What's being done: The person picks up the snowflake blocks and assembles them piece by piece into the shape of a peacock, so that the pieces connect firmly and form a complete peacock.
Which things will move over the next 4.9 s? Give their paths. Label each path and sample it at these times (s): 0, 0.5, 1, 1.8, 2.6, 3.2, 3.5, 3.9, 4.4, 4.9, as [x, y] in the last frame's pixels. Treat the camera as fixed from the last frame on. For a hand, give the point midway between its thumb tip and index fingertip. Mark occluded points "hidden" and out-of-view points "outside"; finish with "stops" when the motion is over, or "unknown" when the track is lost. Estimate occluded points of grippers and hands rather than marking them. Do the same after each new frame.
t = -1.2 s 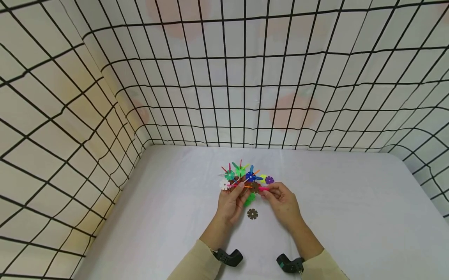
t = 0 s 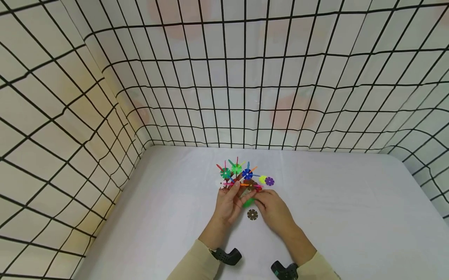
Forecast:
multicolored snowflake block assembly: [239, 176] [241, 178] [241, 177] [244, 179] [230, 179] [241, 186] [254, 200] [259, 216] [257, 221] [256, 222]
pink snowflake disc: [258, 187] [260, 190] [262, 192] [263, 196] [245, 197] [248, 210] [249, 224] [240, 233] [235, 235] [233, 236]
green snowflake disc: [252, 198] [269, 183] [263, 187] [261, 189] [255, 198] [251, 205] [253, 220] [247, 234] hidden hidden
brown snowflake disc: [253, 215] [253, 215] [253, 215] [253, 215] [251, 214] [269, 199] [273, 182] [271, 185] [268, 195] [266, 197]
left hand: [242, 176] [243, 176] [244, 177] [248, 180] [228, 172] [237, 179] [251, 188] [263, 201] stops
right hand: [257, 198] [275, 183] [268, 186] [267, 188] [252, 206] [262, 199] [278, 182] [277, 182] [271, 189] [269, 192]

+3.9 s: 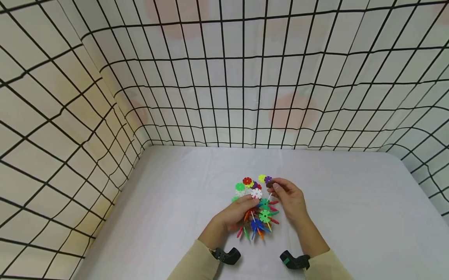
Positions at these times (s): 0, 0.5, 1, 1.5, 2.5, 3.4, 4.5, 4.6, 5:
brown snowflake disc: [270, 184] [268, 195] [266, 196] [264, 197] [261, 191] [260, 190] hidden hidden hidden
purple snowflake disc: [268, 179] [268, 179] [268, 179] [268, 179] [268, 179] [273, 187] [265, 192] stops
right hand: [276, 182] [271, 188] [268, 191] [266, 193] [273, 183] [278, 181] [270, 190] stops

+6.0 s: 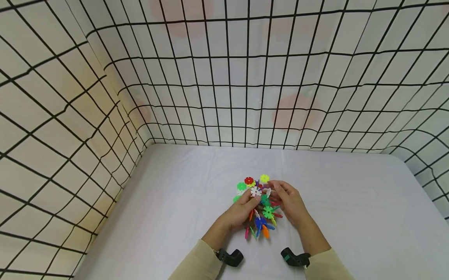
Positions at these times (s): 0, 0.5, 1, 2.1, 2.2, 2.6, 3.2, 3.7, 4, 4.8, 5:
multicolored snowflake block assembly: [262, 211] [253, 189] [279, 192] [298, 196] [296, 197] [287, 200] [285, 199] [284, 200] [283, 199] [286, 196] [285, 196]
pink snowflake disc: [248, 233] [258, 214] hidden [322, 210] [319, 215] [304, 219] [299, 220] [299, 219] [299, 219] [305, 214] [305, 214]
green snowflake disc: [253, 231] [261, 208] [296, 206] [315, 208] [317, 208] [304, 212] [300, 214] [301, 213] [300, 212] [305, 208] [305, 207]
brown snowflake disc: hidden [235, 172] hidden [273, 193] [271, 191] hidden hidden hidden hidden hidden hidden
purple snowflake disc: [265, 190] [241, 171] [259, 184] [277, 189] [276, 188] [268, 185] stops
left hand: [263, 193] [250, 179] [270, 198] [262, 199] [269, 207] [276, 205] [289, 201] [287, 199] [286, 199] [275, 188] [274, 187]
right hand: [273, 183] [264, 185] [286, 186] [315, 185] [313, 186] [300, 190] [300, 193] [299, 193] [297, 192] [305, 186] [306, 187]

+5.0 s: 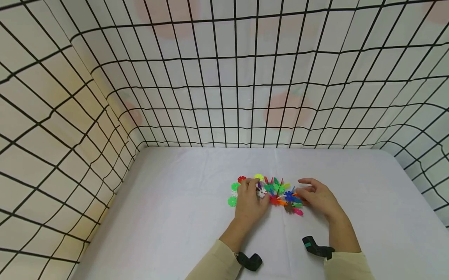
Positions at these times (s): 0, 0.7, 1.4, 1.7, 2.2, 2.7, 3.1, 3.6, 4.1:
multicolored snowflake block assembly: [279, 194] [296, 191] stops
pink snowflake disc: [299, 212] [311, 206] [324, 201] stops
purple snowflake disc: [259, 186] [278, 189] stops
green snowflake disc: [232, 201] [232, 201] [233, 200] [236, 198] [238, 196] [240, 194] [242, 191] [236, 184] [242, 189]
purple snowflake disc: [251, 185] [251, 185] [249, 185] [243, 194] [246, 194] [246, 193] [248, 191] [243, 179] [241, 184]
red snowflake disc: [252, 188] [252, 188] [251, 189] [251, 193] [250, 199] [252, 202] stops
left hand: [267, 186] [277, 193] [239, 199] [240, 201] [240, 193] [241, 192] [243, 191] [240, 182] [242, 187]
right hand: [299, 185] [316, 173] [246, 199] [248, 200] [250, 197] [251, 195] [252, 192] [248, 204] [250, 193]

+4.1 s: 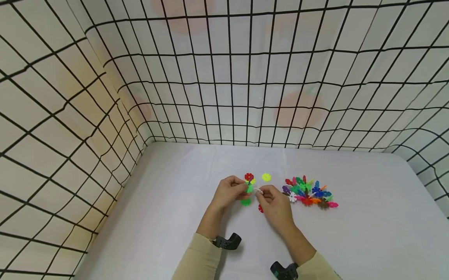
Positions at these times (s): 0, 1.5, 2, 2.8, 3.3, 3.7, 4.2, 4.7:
green snowflake disc: [250, 188] [252, 185] [254, 184] [253, 183] [239, 173] [240, 175] [246, 178] [252, 180]
green snowflake disc: [246, 201] [246, 201] [246, 201] [246, 201] [246, 203] [246, 205] [257, 187] [262, 183]
purple snowflake disc: [249, 183] [244, 183] [245, 183] [245, 183] [232, 178] [236, 181] [240, 185] [245, 186]
red snowflake disc: [261, 208] [258, 191] [259, 188] [259, 189] [247, 176] [249, 177] [254, 179] [257, 178]
white snowflake disc: [257, 191] hidden hidden hidden [232, 175] [233, 175] [240, 175] [250, 179]
left hand: [250, 186] [252, 183] [256, 184] [254, 184] [242, 173] [243, 174] [250, 177] [257, 180]
right hand: [258, 193] [261, 194] [261, 192] [257, 191] [245, 205] [245, 203] [262, 187] [268, 186]

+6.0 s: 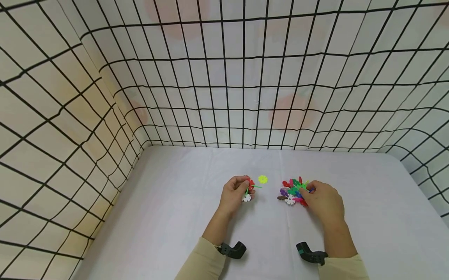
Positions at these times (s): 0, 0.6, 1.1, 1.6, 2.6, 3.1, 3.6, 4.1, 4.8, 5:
multicolored snowflake block assembly: [297, 192] [296, 189] [293, 176] [281, 178] [274, 180] [276, 181] [278, 182] [269, 186] [268, 186] [277, 185]
brown snowflake disc: [281, 198] [284, 199] [285, 192] [290, 199] [286, 205] [290, 205] [296, 199] hidden hidden hidden
purple snowflake disc: [283, 192] [285, 193] [285, 186] [286, 191] hidden hidden [298, 193] [292, 191] hidden hidden
green snowflake disc: [248, 190] [248, 189] [248, 189] [256, 187] hidden hidden [266, 189] [264, 195] [269, 197] [280, 194]
green snowflake disc: [257, 187] [256, 187] [257, 185] [265, 181] [266, 179] [270, 179] [275, 182] hidden hidden hidden
purple snowflake disc: hidden hidden hidden hidden hidden hidden [258, 192] [256, 201] [262, 206] [274, 201]
red snowflake disc: [251, 184] [250, 183] [250, 182] [257, 178] [258, 178] [262, 179] [267, 181] [265, 185] [268, 188] [280, 185]
white snowflake disc: [246, 198] [246, 197] [246, 196] [256, 196] [259, 195] [264, 197] [269, 200] [272, 205] [278, 205] [289, 202]
left hand: [252, 180] [252, 180] [252, 180] [258, 177] [259, 177] [265, 179] [258, 173] stops
right hand: [306, 191] [308, 190] [304, 177] [290, 175] [282, 178] [284, 179] [287, 177] [280, 184] [284, 176] [295, 177]

